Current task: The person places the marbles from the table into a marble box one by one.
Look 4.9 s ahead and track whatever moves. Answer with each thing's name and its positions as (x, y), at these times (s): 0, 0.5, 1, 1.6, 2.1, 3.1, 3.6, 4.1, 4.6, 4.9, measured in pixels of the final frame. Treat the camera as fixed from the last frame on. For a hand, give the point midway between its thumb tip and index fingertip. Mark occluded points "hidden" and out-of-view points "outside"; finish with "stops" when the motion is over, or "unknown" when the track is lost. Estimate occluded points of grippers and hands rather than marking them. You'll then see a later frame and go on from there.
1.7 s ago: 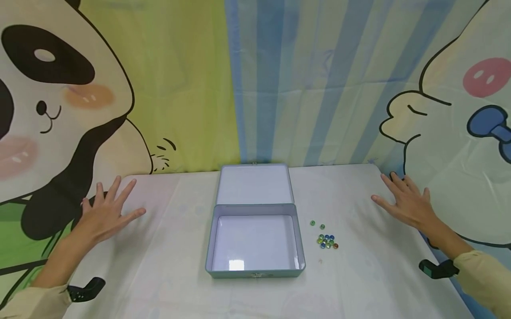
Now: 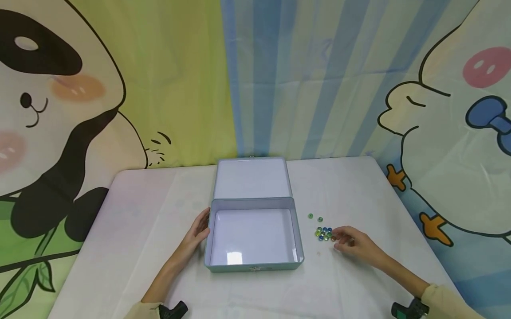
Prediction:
red-brown marble: (334, 238) (333, 239) (335, 239) (327, 234) (310, 223) (241, 218) (222, 227) stops
right hand: (333, 241) (333, 244) (334, 244) (327, 237) (309, 227) (239, 220) (221, 229) (220, 228) (223, 225) (249, 218)

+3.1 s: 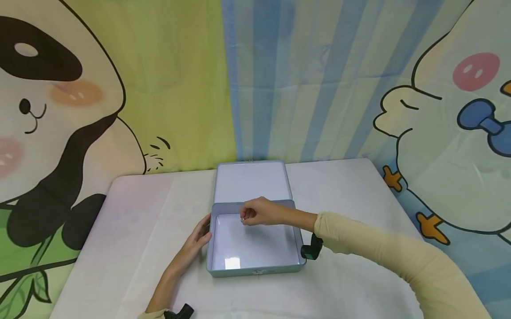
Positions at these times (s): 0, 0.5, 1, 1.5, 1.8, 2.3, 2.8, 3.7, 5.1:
red-brown marble: (243, 222) (223, 231) stops
dark blue marble: (330, 231) (330, 231) (330, 231) (330, 231) (330, 231) (330, 231) (330, 231) (330, 232) (320, 225)
right hand: (241, 223) (223, 233) (221, 232) (224, 229) (250, 220) (310, 223) (341, 230) (330, 235) (319, 230)

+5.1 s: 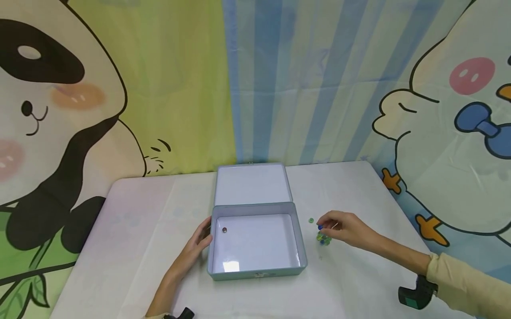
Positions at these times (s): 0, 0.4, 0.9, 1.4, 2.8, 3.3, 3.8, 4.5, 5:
dark blue marble: (320, 227) (305, 238) (291, 238) (269, 234) (238, 225) (233, 234) stops
right hand: (319, 232) (304, 242) (290, 244) (269, 240) (238, 231) (239, 231) (260, 227) (307, 224) (326, 242)

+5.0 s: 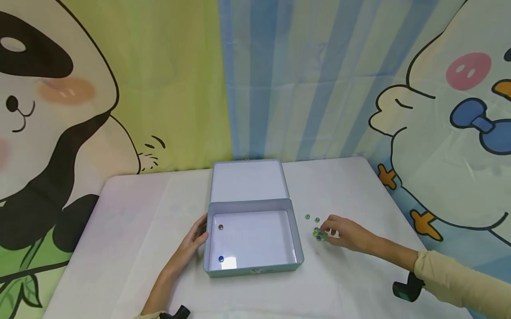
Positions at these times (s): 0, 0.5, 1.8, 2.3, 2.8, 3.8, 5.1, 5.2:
clear greenish marble: (323, 239) (323, 240) (319, 229) (312, 225) (297, 230) (246, 226) (239, 230) (239, 230)
right hand: (323, 239) (323, 249) (317, 233) (311, 230) (295, 235) (244, 228) (260, 222) (267, 219)

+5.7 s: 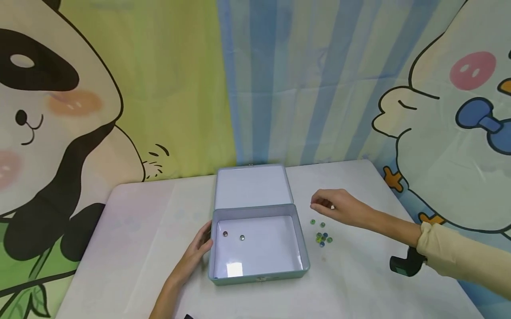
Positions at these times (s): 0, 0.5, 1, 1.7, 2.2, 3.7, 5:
light blue marble: (325, 235) (325, 235) (325, 235) (324, 233) (323, 227) (294, 244) (258, 233)
right hand: (311, 210) (328, 223) (326, 237) (322, 238) (323, 229) (294, 248) (256, 236)

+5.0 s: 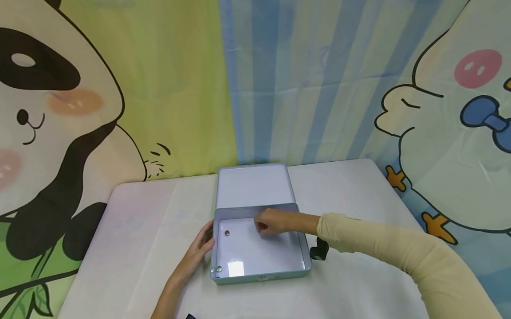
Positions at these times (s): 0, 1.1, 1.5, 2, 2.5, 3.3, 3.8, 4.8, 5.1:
right hand: (258, 235) (266, 237) (285, 235) (312, 236) (329, 236) (322, 244) (320, 244) (317, 241) (315, 240)

